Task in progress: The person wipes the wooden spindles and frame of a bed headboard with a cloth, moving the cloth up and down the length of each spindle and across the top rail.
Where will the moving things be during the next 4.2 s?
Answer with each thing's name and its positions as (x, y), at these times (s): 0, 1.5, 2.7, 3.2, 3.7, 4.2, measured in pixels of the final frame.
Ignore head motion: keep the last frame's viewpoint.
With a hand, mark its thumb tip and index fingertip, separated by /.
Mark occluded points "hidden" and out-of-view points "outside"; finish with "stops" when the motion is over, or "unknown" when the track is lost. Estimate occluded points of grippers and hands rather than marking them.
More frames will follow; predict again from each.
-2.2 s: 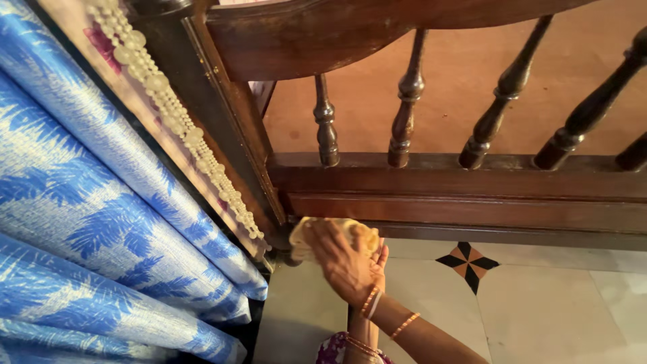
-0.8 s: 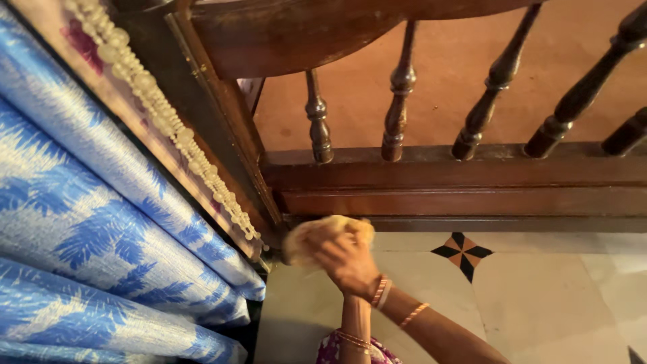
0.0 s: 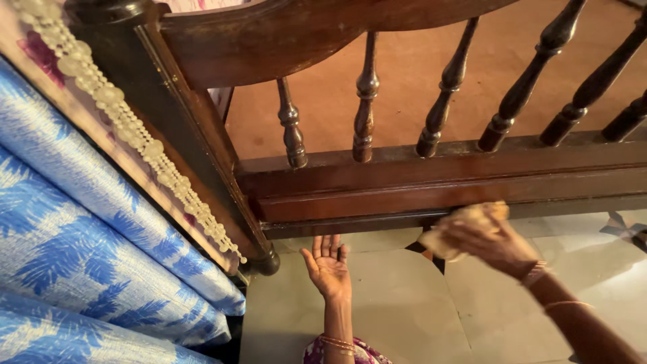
yellow cloth: (465, 229) (307, 224) (328, 212) (272, 119) outside (345, 50)
left hand: (301, 252)/(319, 233) (303, 258)/(310, 233) (344, 224)/(312, 196) (293, 122)/(288, 88) (266, 44)/outside (364, 61)/(362, 21)
right hand: (476, 249)/(440, 235) (312, 255)/(286, 232) (469, 293)/(433, 236) (516, 195)/(501, 141) (488, 210)/(483, 151) (482, 217)/(487, 153)

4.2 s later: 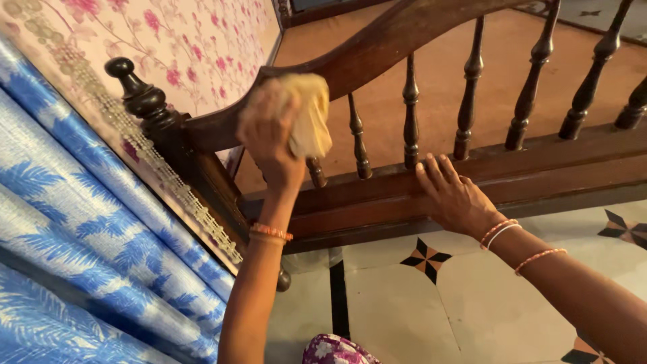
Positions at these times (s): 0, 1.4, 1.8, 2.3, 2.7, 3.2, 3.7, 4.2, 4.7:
yellow cloth: (299, 113) (419, 44) (499, 22) (320, 117) (248, 151) (254, 163) (230, 176) (241, 192) (275, 188)
left hand: (314, 117)/(303, 99) (431, 47)/(457, 17) (503, 33)/(551, 11) (331, 126)/(347, 111) (269, 153)/(258, 133) (265, 160)/(253, 143) (230, 180)/(239, 163) (254, 185)/(246, 168) (278, 194)/(285, 179)

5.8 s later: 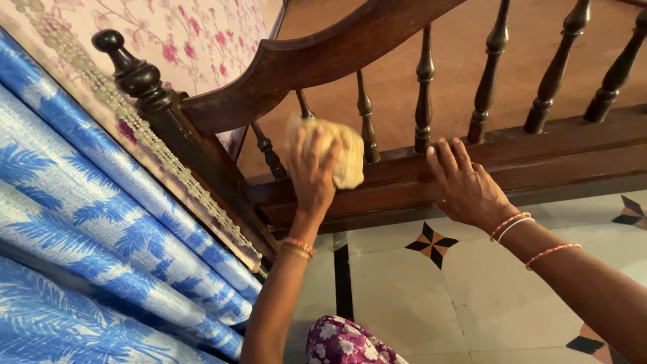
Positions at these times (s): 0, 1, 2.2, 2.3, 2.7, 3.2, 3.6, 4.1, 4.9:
yellow cloth: (328, 150) (376, 63) (336, 115) (351, 106) (390, 170) (405, 129) (388, 166) (429, 61) (441, 167)
left hand: (331, 158)/(339, 143) (362, 50)/(378, 12) (351, 119)/(340, 105) (358, 116)/(352, 107) (393, 168)/(380, 142) (409, 118)/(413, 107) (398, 163)/(404, 153) (434, 69)/(456, 37) (432, 167)/(442, 145)
right hand: (436, 205)/(430, 148) (437, 204)/(431, 148) (438, 203)/(434, 149) (437, 202)/(434, 150) (439, 203)/(437, 152) (437, 202)/(437, 155) (437, 204)/(435, 154) (436, 205)/(433, 152) (439, 202)/(435, 164)

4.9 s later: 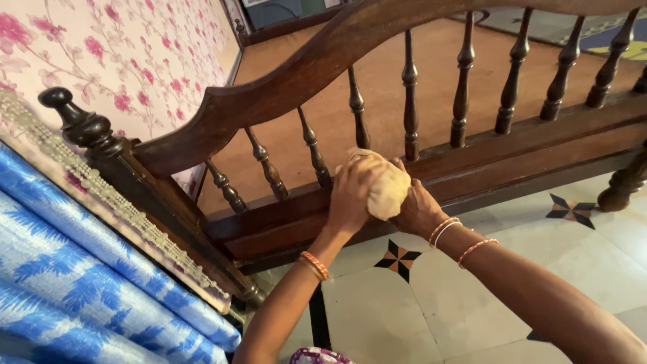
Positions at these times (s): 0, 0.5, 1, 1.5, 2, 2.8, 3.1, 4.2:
yellow cloth: (380, 182) (358, 99) (368, 166) (371, 108) (383, 154) (383, 122) (409, 43) (419, 130)
left hand: (373, 183)/(377, 162) (362, 109)/(342, 86) (367, 167)/(354, 141) (386, 107)/(383, 96) (392, 155)/(387, 148) (400, 148)/(406, 141) (379, 142)/(359, 115) (377, 164)/(369, 138)
right hand: (387, 215)/(378, 181) (386, 213)/(376, 167) (384, 218)/(379, 182) (389, 218)/(380, 170) (392, 201)/(376, 178) (390, 170)/(406, 112) (433, 59)/(404, 28) (410, 157)/(388, 134)

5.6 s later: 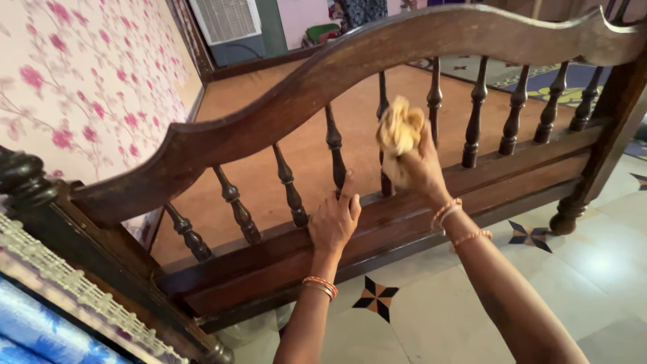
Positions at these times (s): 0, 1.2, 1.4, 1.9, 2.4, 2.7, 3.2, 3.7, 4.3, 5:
yellow cloth: (400, 136) (419, 125) (423, 83) (442, 162) (476, 152) (455, 96) (456, 109) (461, 160) (485, 89) (476, 154)
right hand: (401, 147)/(407, 120) (429, 142)/(418, 115) (437, 105)/(420, 77) (441, 184)/(419, 158) (473, 158)/(487, 128) (451, 108)/(460, 82) (461, 103)/(457, 97) (457, 165)/(479, 145) (477, 106)/(474, 80) (464, 177)/(459, 151)

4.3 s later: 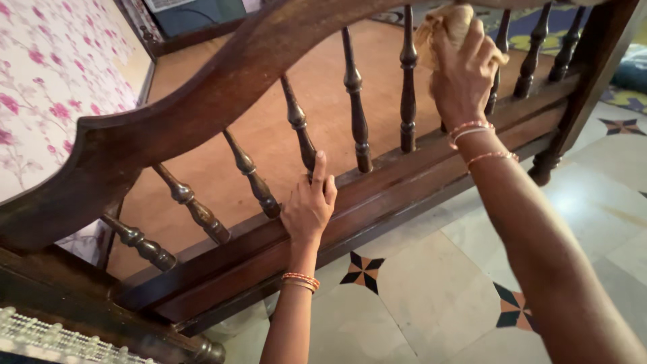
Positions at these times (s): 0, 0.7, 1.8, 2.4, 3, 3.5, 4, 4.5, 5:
yellow cloth: (455, 40) (450, 113) (463, 72) (454, 103) (450, 107) (469, 94) (487, 101) (506, 38) (509, 36)
left hand: (329, 174)/(320, 151) (330, 175)/(321, 150) (322, 175)/(314, 151) (326, 173)/(315, 148) (403, 158)/(372, 121) (388, 105)/(380, 112) (380, 116)/(371, 125) (376, 127)/(367, 131) (373, 126)/(365, 131)
right hand: (448, 61)/(443, 30) (439, 139)/(433, 112) (438, 84)/(448, 84) (435, 109)/(453, 103) (431, 114)/(444, 116) (449, 101)/(461, 103) (461, 98)/(472, 94) (514, 25)/(517, 18) (496, 17)/(510, 23)

